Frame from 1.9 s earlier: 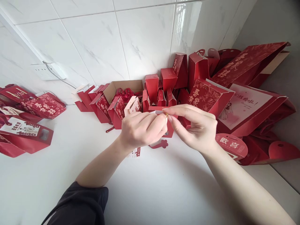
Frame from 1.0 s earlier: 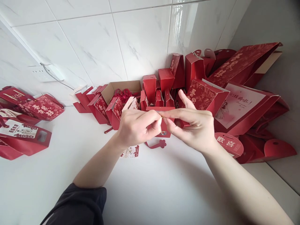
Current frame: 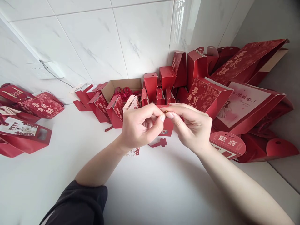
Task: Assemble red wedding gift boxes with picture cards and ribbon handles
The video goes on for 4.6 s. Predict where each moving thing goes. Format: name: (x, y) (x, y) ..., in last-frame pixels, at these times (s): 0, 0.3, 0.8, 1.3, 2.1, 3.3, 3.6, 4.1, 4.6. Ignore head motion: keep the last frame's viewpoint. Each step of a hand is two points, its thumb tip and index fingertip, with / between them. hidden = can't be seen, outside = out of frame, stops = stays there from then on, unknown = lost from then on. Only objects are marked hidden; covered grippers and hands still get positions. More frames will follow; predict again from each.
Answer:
small gold metal fastener: (165, 113) (167, 111) hidden hidden hidden (159, 150) stops
white wedding picture card: (134, 151) (134, 151) (134, 151) (128, 148) (134, 144) (154, 113) (154, 112) (165, 131) (164, 129)
left hand: (163, 118)/(163, 124) (162, 116)/(163, 121) (149, 115)/(146, 119) (140, 114)/(146, 116) (142, 112)/(145, 114) (152, 101)/(148, 107) (151, 97)/(148, 104) (165, 117)/(162, 121) (162, 114)/(162, 118)
right hand: (168, 115)/(161, 113) (168, 113)/(163, 111) (154, 146)/(152, 151) (143, 154)/(132, 150) (144, 148)/(141, 150) (171, 102)/(169, 105) (167, 107)/(166, 107) (165, 112)/(167, 115) (164, 111)/(166, 112)

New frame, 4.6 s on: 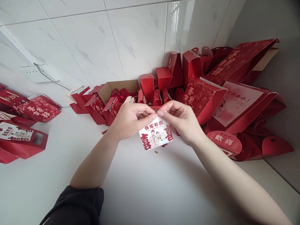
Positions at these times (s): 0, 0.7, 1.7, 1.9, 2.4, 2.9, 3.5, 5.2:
white wedding picture card: (156, 133) (146, 125) (164, 96) (165, 90) (160, 114) (169, 98) (157, 113) (166, 100)
red gift box with window: (157, 109) (157, 109) (157, 126) (157, 126) (157, 130) (157, 127) (152, 129) (153, 130)
left hand: (158, 116)/(158, 119) (151, 107)/(157, 106) (153, 117)/(154, 109) (154, 117)/(153, 117) (149, 120)/(150, 119) (154, 118)/(155, 113) (149, 119)/(148, 119) (151, 120)/(150, 122)
right hand: (159, 113)/(161, 114) (156, 116)/(156, 111) (179, 94)/(180, 95) (180, 93)/(183, 94) (172, 104)/(173, 103) (184, 94)/(186, 90) (158, 120)/(157, 117) (179, 100)/(177, 90)

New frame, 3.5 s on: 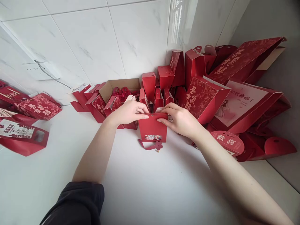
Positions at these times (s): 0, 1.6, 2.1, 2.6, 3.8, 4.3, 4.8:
white wedding picture card: (159, 111) (169, 98) (157, 111) (154, 120) (155, 125) (154, 122) (154, 125)
left hand: (150, 117)/(149, 118) (153, 119)/(151, 120) (150, 126)/(144, 126) (146, 128)/(146, 110) (143, 119)/(142, 122) unknown
right hand: (160, 119)/(159, 116) (182, 99)/(180, 88) (168, 110)/(165, 101) (164, 117)/(165, 121) (160, 114)/(156, 113) (159, 113)/(158, 115) (160, 115)/(159, 118)

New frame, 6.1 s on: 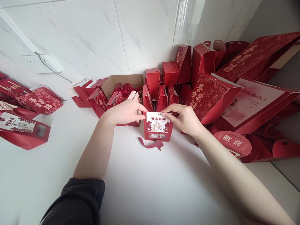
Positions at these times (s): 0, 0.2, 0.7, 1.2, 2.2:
left hand: (146, 117)/(149, 120) (153, 113)/(159, 115) (152, 116)/(153, 118) (150, 115)/(151, 117) (151, 115)/(149, 119)

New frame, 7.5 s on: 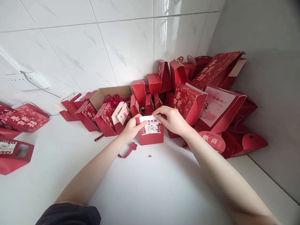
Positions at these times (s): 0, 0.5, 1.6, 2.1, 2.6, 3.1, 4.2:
red gift box with window: (151, 133) (150, 134) (146, 132) (148, 134) (148, 135) (148, 135) (146, 132)
red ribbon handle: (128, 153) (128, 153) (127, 154) (144, 112) (144, 113) (144, 113) (144, 110)
left hand: (148, 122)/(143, 124) (146, 118)/(148, 119) (144, 119)/(145, 117) (146, 122)/(148, 120) (145, 123)/(146, 123) (149, 121)/(144, 124) (144, 118)/(142, 118)
right hand: (157, 115)/(154, 117) (154, 117)/(151, 119) (138, 151)/(136, 154) (151, 116)/(150, 117) (151, 117)/(150, 120) (151, 117)/(152, 119) (156, 156)/(153, 158)

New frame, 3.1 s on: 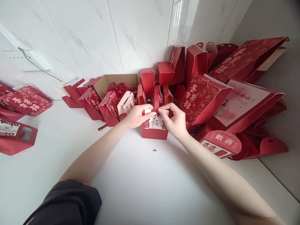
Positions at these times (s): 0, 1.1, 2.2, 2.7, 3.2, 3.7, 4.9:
small gold metal fastener: (154, 150) hidden (164, 116) (161, 118) (162, 118) (176, 161) hidden
white wedding picture card: (155, 121) (153, 116) (157, 121) (160, 125) (160, 125) (161, 123) (162, 123)
red gift box with window: (155, 128) (152, 124) (157, 129) (160, 134) stops
left hand: (157, 113)/(151, 116) (151, 110)/(149, 110) (158, 114)/(155, 116) (159, 118)/(159, 120) (160, 118)/(158, 121) (161, 116)/(159, 117) (161, 118)/(158, 120)
right hand: (161, 109)/(161, 111) (160, 150)/(157, 152) (171, 119)/(168, 119) (167, 120)/(165, 121) (168, 119)/(166, 120) (172, 132)/(170, 138) (180, 159)/(176, 162)

